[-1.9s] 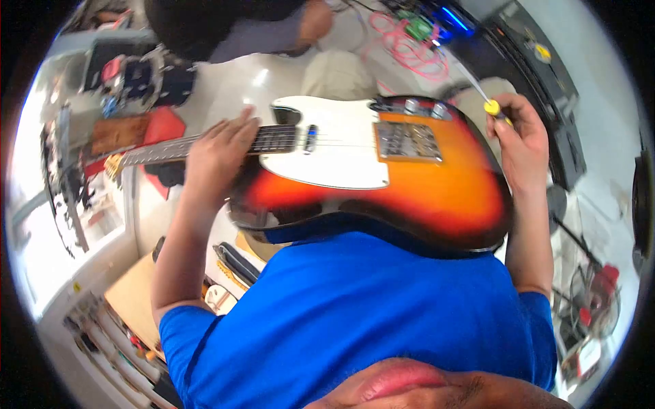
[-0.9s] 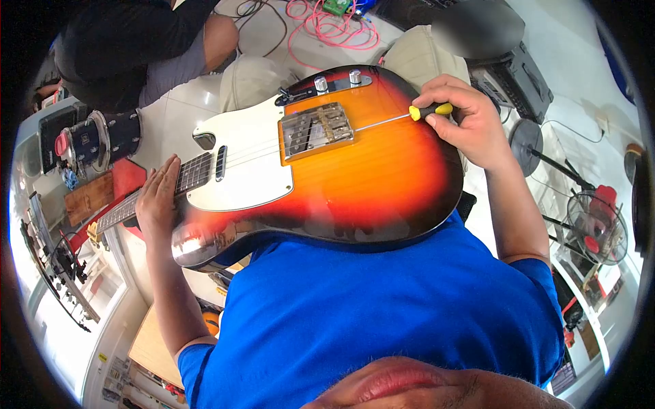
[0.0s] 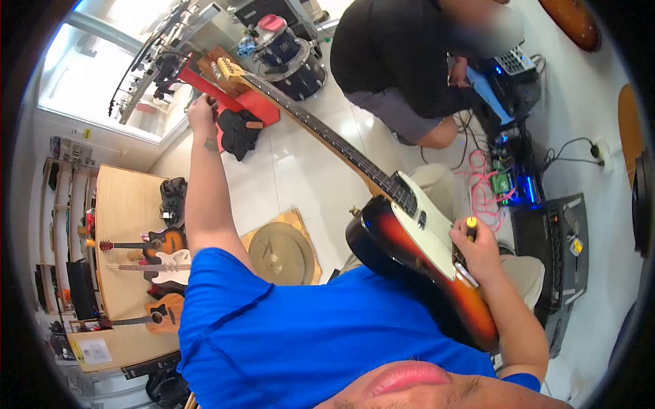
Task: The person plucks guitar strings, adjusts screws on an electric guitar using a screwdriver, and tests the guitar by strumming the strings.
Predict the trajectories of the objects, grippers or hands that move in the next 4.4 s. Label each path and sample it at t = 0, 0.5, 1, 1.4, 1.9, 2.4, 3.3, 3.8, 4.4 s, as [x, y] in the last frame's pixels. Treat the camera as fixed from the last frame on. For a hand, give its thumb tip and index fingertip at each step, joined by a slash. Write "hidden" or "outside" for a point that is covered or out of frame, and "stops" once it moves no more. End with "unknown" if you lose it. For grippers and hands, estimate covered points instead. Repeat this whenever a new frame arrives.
yellow and black screwdriver: [471, 224] [472, 228] [474, 228] [474, 228] [475, 230] [475, 236] [476, 236] [475, 240] [473, 251]
left hand: [204, 92]/[210, 92] [206, 68]/[205, 72] [203, 67]/[205, 67] [202, 69]/[205, 70] [206, 64]/[203, 64] [207, 67]/[206, 72] [204, 71]/[204, 78] [200, 69]/[198, 74] [192, 82]/[194, 77]
right hand: [449, 239]/[459, 236] [455, 234]/[467, 237] [455, 236]/[466, 236] [455, 235]/[466, 235] [456, 234]/[467, 235] [455, 238]/[470, 240] [455, 240]/[470, 241] [455, 244]/[469, 243] [457, 253]/[473, 250]

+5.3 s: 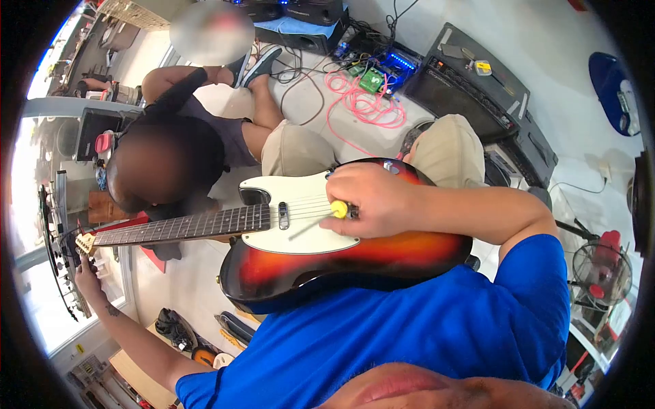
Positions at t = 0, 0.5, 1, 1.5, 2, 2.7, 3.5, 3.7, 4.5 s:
yellow and black screwdriver: [337, 210] [372, 112] [369, 102] [420, 147] [413, 165] [402, 138] [318, 178] [324, 180] [325, 176]
left hand: [83, 255]/[90, 261] [113, 259]/[99, 241] [225, 228]/[226, 207] [229, 240]/[232, 223] [223, 241]/[226, 223] [224, 243]/[224, 226] [185, 249]/[199, 211] [166, 254]/[176, 217] [167, 237]/[170, 202]
right hand: [328, 225]/[343, 201] [382, 123]/[369, 117] [377, 114]/[370, 107] [435, 156]/[429, 139] [428, 169]/[422, 157] [409, 152]/[404, 139] [317, 193]/[326, 182] [318, 194]/[330, 182] [323, 192]/[336, 181]

